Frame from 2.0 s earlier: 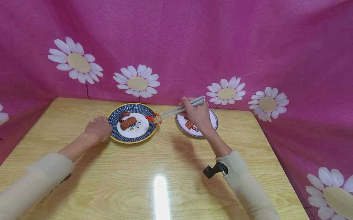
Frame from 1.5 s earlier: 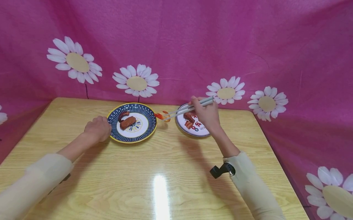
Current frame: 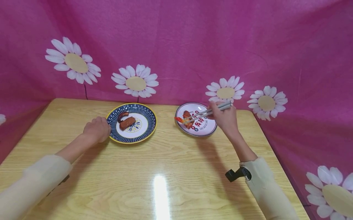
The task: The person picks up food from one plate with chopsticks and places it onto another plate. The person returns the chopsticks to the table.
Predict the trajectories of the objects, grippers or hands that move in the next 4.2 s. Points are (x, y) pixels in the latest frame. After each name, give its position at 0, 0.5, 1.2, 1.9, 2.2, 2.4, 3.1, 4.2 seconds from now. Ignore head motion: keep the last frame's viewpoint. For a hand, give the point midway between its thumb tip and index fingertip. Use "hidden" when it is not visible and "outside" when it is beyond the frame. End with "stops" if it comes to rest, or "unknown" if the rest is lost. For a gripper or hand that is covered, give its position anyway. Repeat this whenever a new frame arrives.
pair of grey chopsticks: (208, 112) (212, 115) (218, 117) (221, 117) (222, 117) (223, 118) (223, 118) (208, 111)
orange shrimp with red tail: (185, 121) (188, 124) (193, 127) (196, 129) (197, 128) stops
right hand: (210, 105) (213, 108) (217, 110) (219, 110) (220, 111) (221, 111) (221, 111) (208, 106)

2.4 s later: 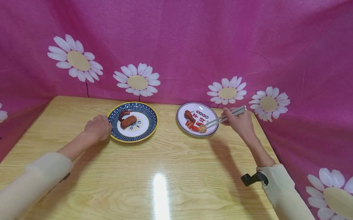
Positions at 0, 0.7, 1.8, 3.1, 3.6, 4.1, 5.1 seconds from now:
pair of grey chopsticks: (224, 118) (225, 118) (210, 111) (170, 113) (158, 117) (154, 118) (144, 117)
right hand: (223, 111) (223, 111) (210, 106) (172, 108) (161, 113) (154, 115) (145, 115)

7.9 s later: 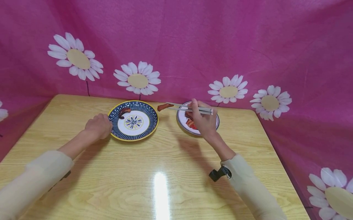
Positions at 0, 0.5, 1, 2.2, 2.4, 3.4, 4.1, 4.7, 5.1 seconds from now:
pair of grey chopsticks: (189, 108) (203, 106) (213, 108) (217, 109) (216, 109) (212, 111) (215, 112) (207, 109) (190, 106)
flat brown piece of meat: (165, 106) (180, 103) (190, 104) (199, 107) (199, 106) (197, 108) (198, 109) stops
right hand: (192, 104) (207, 102) (215, 102) (221, 104) (220, 105) (214, 108) (216, 108) (208, 105) (190, 103)

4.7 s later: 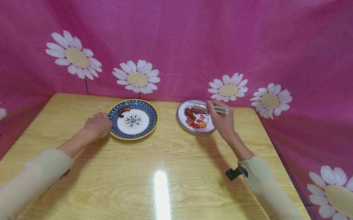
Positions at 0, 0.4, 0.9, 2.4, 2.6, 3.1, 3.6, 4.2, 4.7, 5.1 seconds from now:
pair of grey chopsticks: (207, 108) (190, 104) (172, 108) (145, 108) (143, 109) (141, 108) (139, 107) (142, 106) (147, 106) (154, 105)
curved dark red octopus tentacle: (124, 110) (124, 110) (124, 110) (124, 110) (124, 110) (124, 110) (124, 110) (130, 108) (133, 107) (137, 105)
right hand: (208, 104) (190, 102) (173, 105) (147, 106) (145, 107) (143, 107) (142, 106) (148, 102) (153, 104) (156, 102)

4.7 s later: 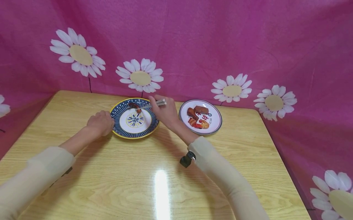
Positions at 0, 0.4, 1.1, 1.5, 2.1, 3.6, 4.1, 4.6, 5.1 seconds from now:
pair of grey chopsticks: (150, 106) (157, 104) (173, 105) (184, 107) (198, 108) (226, 116) (229, 118) stops
curved dark red octopus tentacle: (136, 106) (140, 104) (154, 104) (164, 104) (176, 104) (204, 113) (207, 115) (210, 116) (210, 116)
right hand: (156, 103) (159, 102) (175, 103) (185, 105) (199, 106) (226, 111) (229, 115) stops

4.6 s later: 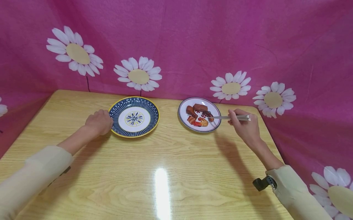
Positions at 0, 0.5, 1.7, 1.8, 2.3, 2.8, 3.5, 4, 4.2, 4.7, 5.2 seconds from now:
pair of grey chopsticks: (229, 117) (229, 117) (230, 116) (230, 115) (226, 117) (217, 126) (205, 136) (197, 146) (196, 147) (196, 147) (195, 149)
right hand: (229, 114) (229, 114) (230, 113) (230, 113) (226, 114) (216, 124) (203, 137) (195, 146) (194, 147) (193, 148) (192, 150)

